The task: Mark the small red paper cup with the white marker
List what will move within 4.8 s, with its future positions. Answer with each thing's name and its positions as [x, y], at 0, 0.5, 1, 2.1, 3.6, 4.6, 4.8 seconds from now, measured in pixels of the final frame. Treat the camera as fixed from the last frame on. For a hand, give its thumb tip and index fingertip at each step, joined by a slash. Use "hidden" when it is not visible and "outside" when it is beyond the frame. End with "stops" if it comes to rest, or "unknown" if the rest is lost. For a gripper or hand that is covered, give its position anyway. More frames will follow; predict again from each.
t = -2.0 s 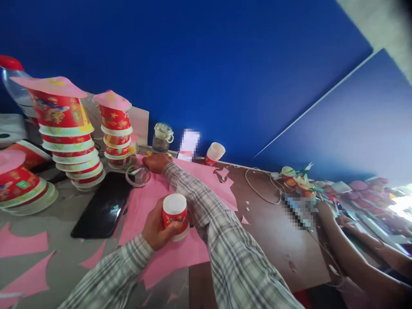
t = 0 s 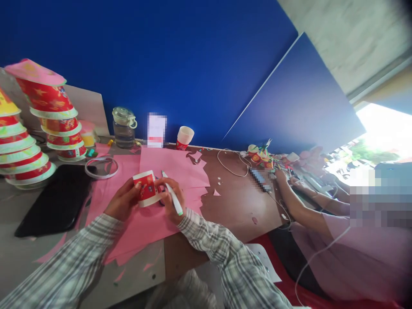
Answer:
white marker with green end: hidden [172, 205] [172, 199] [170, 194] [171, 195] [173, 190] [174, 189]
left hand: [141, 185]/[147, 176] [146, 189]/[150, 177] [149, 191]/[150, 178] [150, 194]/[151, 177] stops

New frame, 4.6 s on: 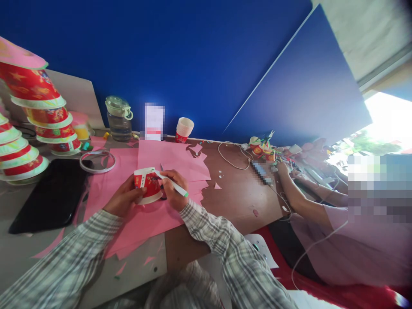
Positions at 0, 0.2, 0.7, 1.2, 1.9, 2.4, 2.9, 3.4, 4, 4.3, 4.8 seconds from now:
white marker with green end: [173, 185] [173, 183] [173, 185] [167, 191] [172, 187] [170, 187] [172, 184] [176, 179] [166, 195] [167, 194] [165, 192]
right hand: [165, 179]/[161, 174] [166, 178]/[162, 173] [167, 181]/[163, 176] [159, 188]/[154, 181] [166, 183]/[161, 178] [164, 183]/[159, 177] [166, 180]/[162, 175] [171, 177]/[170, 166] [156, 195]/[156, 179] [158, 194]/[156, 179] [157, 189]/[155, 180]

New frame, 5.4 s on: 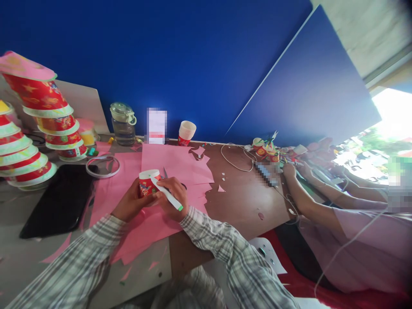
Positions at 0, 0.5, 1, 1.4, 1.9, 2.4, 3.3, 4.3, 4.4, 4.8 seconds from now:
white marker with green end: [168, 195] [168, 195] [171, 195] [171, 193] [174, 188] [167, 198] [173, 192] [174, 193] [177, 190] [174, 193]
right hand: [159, 193]/[157, 184] [159, 193]/[157, 184] [163, 193]/[160, 185] [163, 191]/[161, 183] [168, 186]/[166, 180] [160, 198]/[157, 189] [166, 190]/[164, 184] [167, 189]/[165, 183] [170, 188]/[168, 180] [167, 192]/[164, 182]

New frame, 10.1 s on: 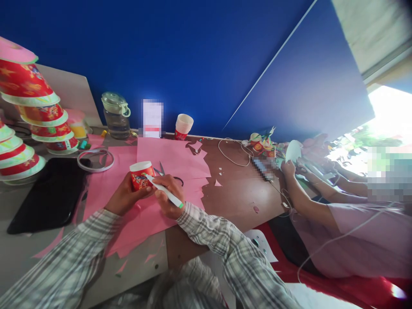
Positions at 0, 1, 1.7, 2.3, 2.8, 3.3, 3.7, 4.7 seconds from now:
small red paper cup: [142, 177] [145, 176] [140, 174] [144, 172] stops
white marker with green end: [165, 191] [163, 192] [158, 202] [164, 193] [163, 189] [162, 188] [162, 190] [167, 186]
left hand: [150, 188]/[146, 172] [151, 187]/[148, 173] [143, 186]/[145, 168] [147, 183]/[147, 167] [152, 187]/[150, 164] [152, 188]/[148, 165] [151, 186]/[146, 163] [156, 189]/[148, 166]
right hand: [159, 191]/[154, 181] [154, 192]/[150, 182] [149, 203]/[144, 191] [154, 192]/[152, 182] [154, 187]/[152, 178] [153, 187]/[152, 176] [155, 188]/[151, 181] [161, 182]/[156, 184]

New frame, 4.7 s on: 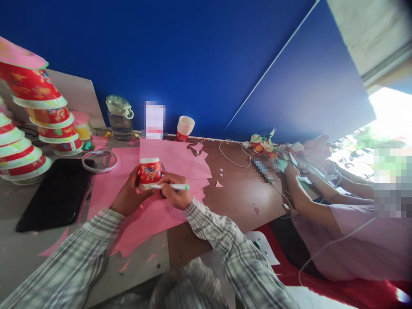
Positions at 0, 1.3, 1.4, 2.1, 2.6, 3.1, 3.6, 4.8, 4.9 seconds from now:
white marker with green end: [169, 186] [170, 180] [171, 180] [179, 173] [180, 172] [180, 173] [180, 173] [184, 174] [179, 177]
left hand: [158, 190]/[151, 167] [156, 190]/[151, 168] [156, 190]/[152, 168] [153, 191]/[153, 168] [147, 194]/[152, 171] [143, 197]/[150, 174] [143, 196]/[151, 175] [151, 188]/[152, 165] [153, 188]/[152, 165]
right hand: [164, 183]/[159, 185] [163, 178]/[159, 173] [164, 178]/[160, 172] [175, 169]/[170, 166] [177, 168]/[171, 166] [176, 169]/[171, 167] [176, 169]/[171, 167] [178, 171]/[176, 165] [171, 177]/[169, 169]

